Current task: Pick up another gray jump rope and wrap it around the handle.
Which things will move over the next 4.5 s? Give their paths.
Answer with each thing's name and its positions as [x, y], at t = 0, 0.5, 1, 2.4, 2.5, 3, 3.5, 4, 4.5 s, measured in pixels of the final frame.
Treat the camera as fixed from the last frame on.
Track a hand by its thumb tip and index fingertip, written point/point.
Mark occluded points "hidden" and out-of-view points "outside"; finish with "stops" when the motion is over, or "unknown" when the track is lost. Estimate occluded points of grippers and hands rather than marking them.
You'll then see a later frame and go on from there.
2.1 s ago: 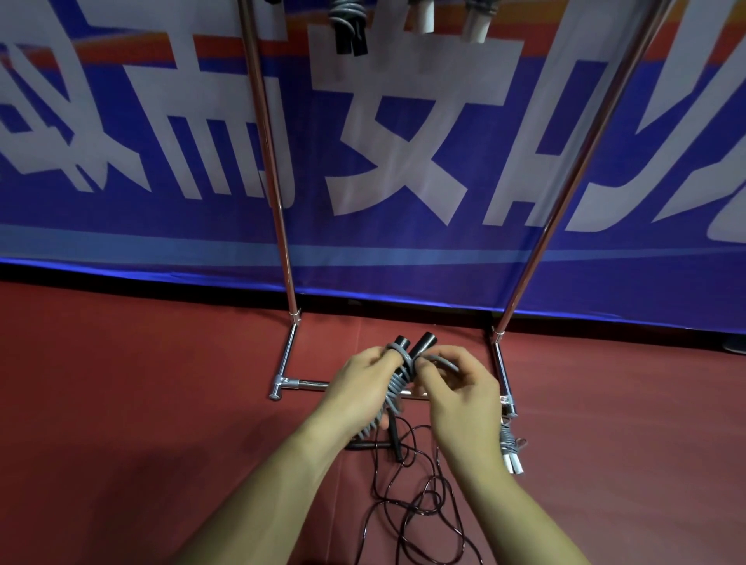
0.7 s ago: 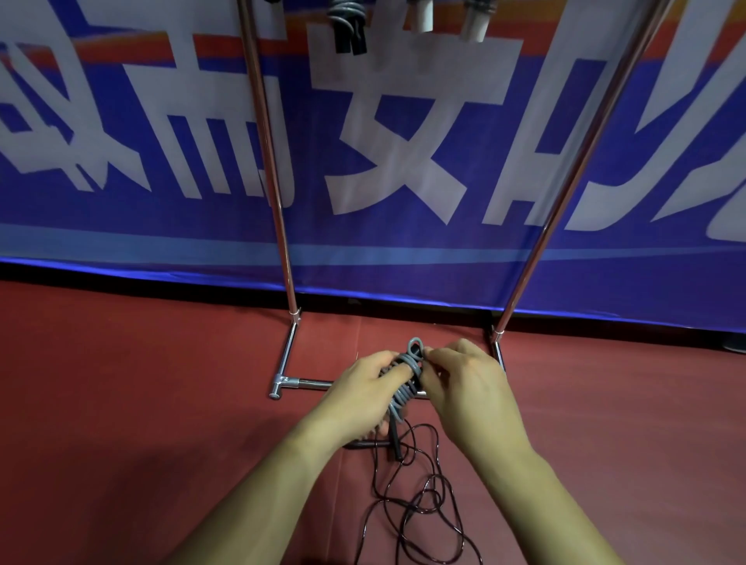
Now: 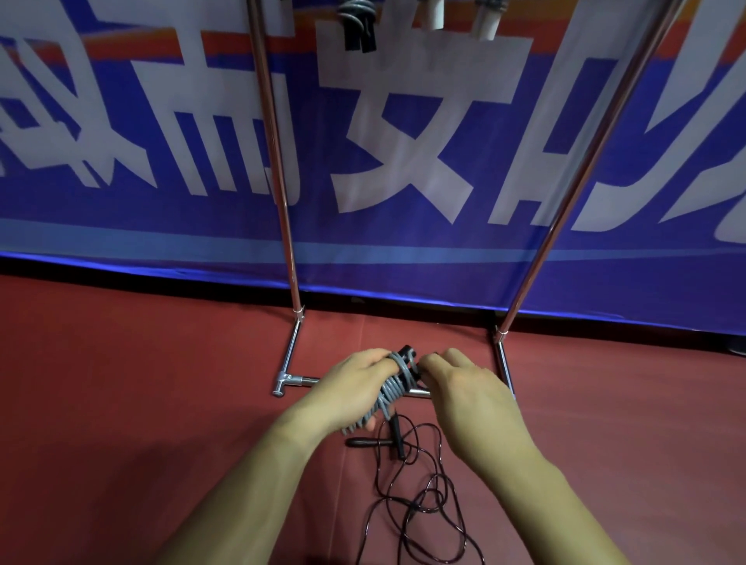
gray jump rope with black handles: [390, 390] [377, 437] [374, 441] [395, 403] [397, 403] [416, 416] [414, 416] [433, 321] [555, 75]
right hand: [428, 379]/[424, 378] [429, 418]/[423, 409] [427, 430]/[406, 408] [408, 385]/[421, 399] [416, 385]/[427, 400] [417, 367]/[423, 387] [415, 386]/[406, 410] [460, 328]/[433, 324] [534, 101]/outside

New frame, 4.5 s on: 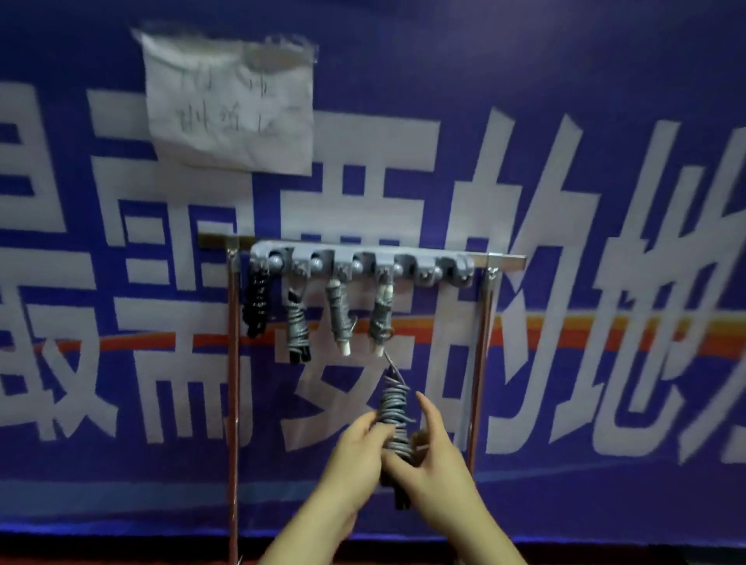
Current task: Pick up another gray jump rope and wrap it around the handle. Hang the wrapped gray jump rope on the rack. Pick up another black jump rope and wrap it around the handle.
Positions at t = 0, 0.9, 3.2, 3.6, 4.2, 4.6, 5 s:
gray jump rope with black handles: [395, 425] [441, 302] hidden hidden [417, 337] stops
black jump rope: hidden hidden outside outside [361, 551] outside outside
left hand: [386, 435]/[403, 427] [441, 310]/[444, 314] outside outside [370, 547]/[367, 533] [365, 537]/[354, 539] [356, 510]/[358, 534]
right hand: [379, 454]/[410, 390] [440, 332]/[459, 289] outside outside [380, 518]/[387, 526] [369, 493]/[372, 510] [379, 500]/[390, 480]

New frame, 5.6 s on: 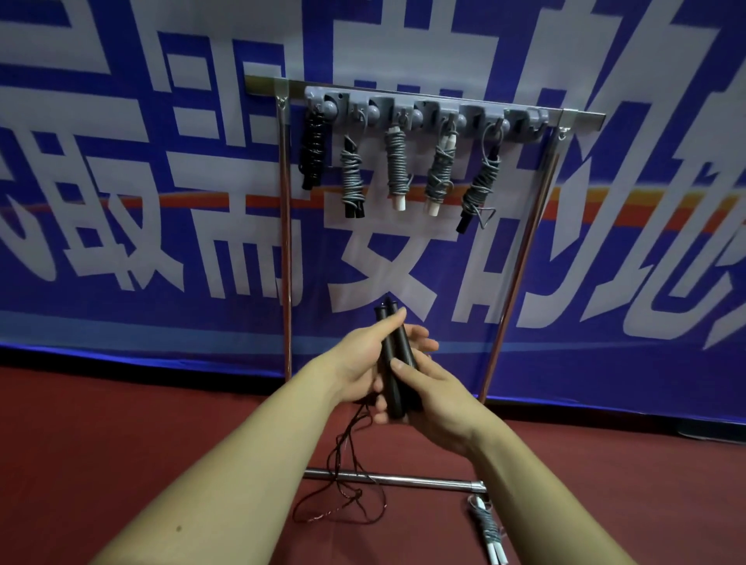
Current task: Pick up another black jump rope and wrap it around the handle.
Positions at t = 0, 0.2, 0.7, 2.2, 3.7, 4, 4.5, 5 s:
black jump rope: [396, 361] [402, 372] [437, 370] [429, 368] [420, 356] [446, 338] [413, 370] [430, 333]
left hand: [407, 311]/[424, 336] [417, 302]/[422, 328] [420, 328]/[443, 360] [407, 336]/[422, 375] [416, 338]/[408, 354] [419, 359]/[402, 386] [424, 338]/[419, 353] [402, 338]/[407, 364]
right hand: [386, 361]/[370, 359] [389, 369]/[372, 367] [416, 372]/[390, 329] [410, 377]/[407, 365] [430, 391]/[414, 357] [449, 349]/[433, 308] [425, 392]/[416, 359] [426, 359]/[414, 326]

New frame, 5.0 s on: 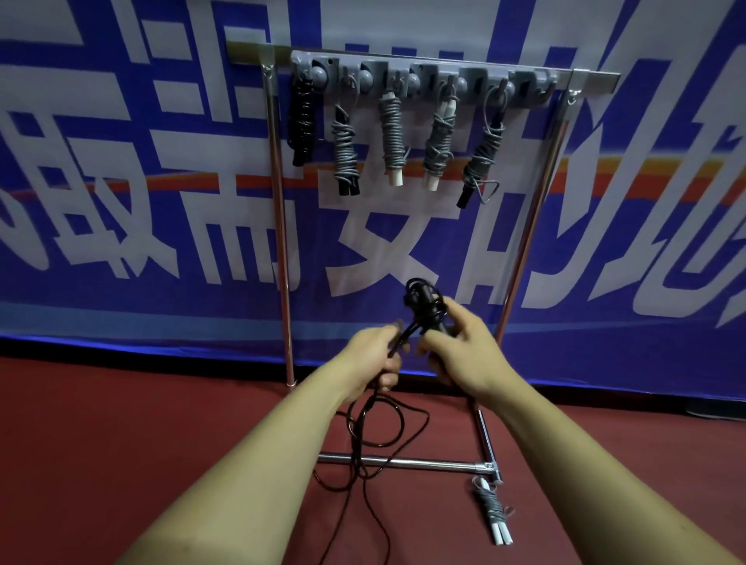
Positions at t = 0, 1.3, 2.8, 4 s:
black jump rope: [429, 315] [439, 326] [441, 309] [452, 326]
left hand: [400, 320]/[405, 348] [413, 389]/[415, 382] [408, 339]/[429, 351] [439, 348]/[419, 372]
right hand: [425, 342]/[412, 307] [426, 339]/[419, 332] [422, 301]/[426, 305] [446, 342]/[445, 330]

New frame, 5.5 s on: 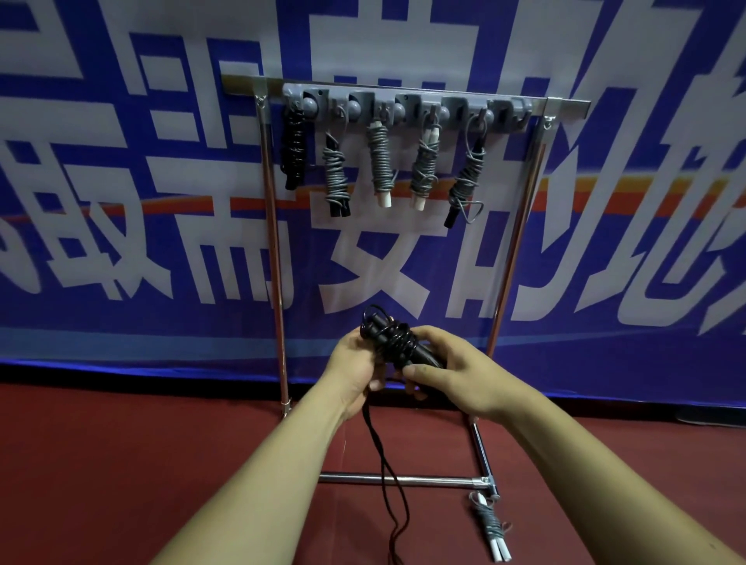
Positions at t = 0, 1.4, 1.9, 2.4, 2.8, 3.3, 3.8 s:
black jump rope: [400, 345] [386, 356] [397, 337] [429, 347] [410, 356] [414, 356] [417, 304]
left hand: [384, 342]/[401, 336] [412, 321]/[411, 345] [406, 355]/[419, 357] [433, 364]/[425, 368] [439, 340]/[409, 338] [446, 314]/[427, 337] [422, 333]/[424, 337]
right hand: [405, 372]/[397, 343] [411, 387]/[411, 374] [402, 359]/[415, 326] [441, 365]/[442, 339] [434, 358]/[431, 341] [439, 345]/[433, 339] [439, 297]/[446, 297]

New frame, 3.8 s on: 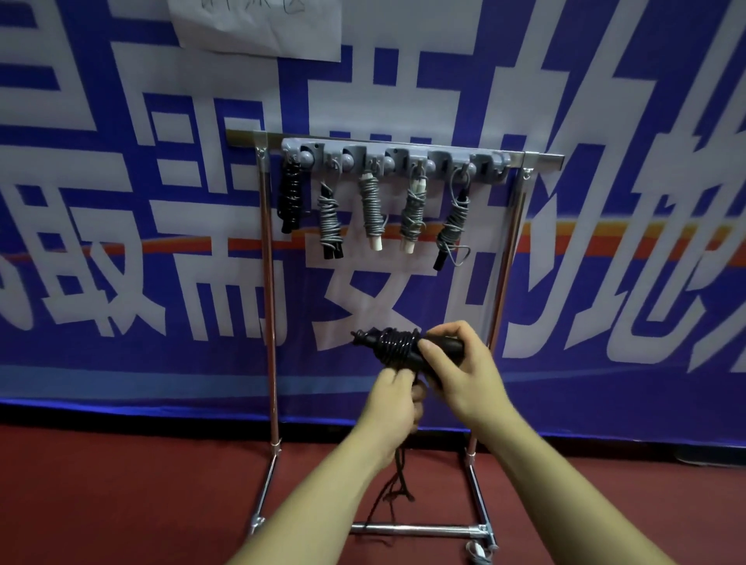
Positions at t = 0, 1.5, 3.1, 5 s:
black jump rope: [404, 348] [416, 331] [387, 373] [405, 350]
left hand: [410, 377]/[411, 381] [427, 374]/[439, 390] [415, 371]/[396, 379] [427, 379]/[432, 391]
right hand: [425, 342]/[432, 343] [442, 315]/[445, 333] [426, 339]/[423, 358] [437, 321]/[439, 344]

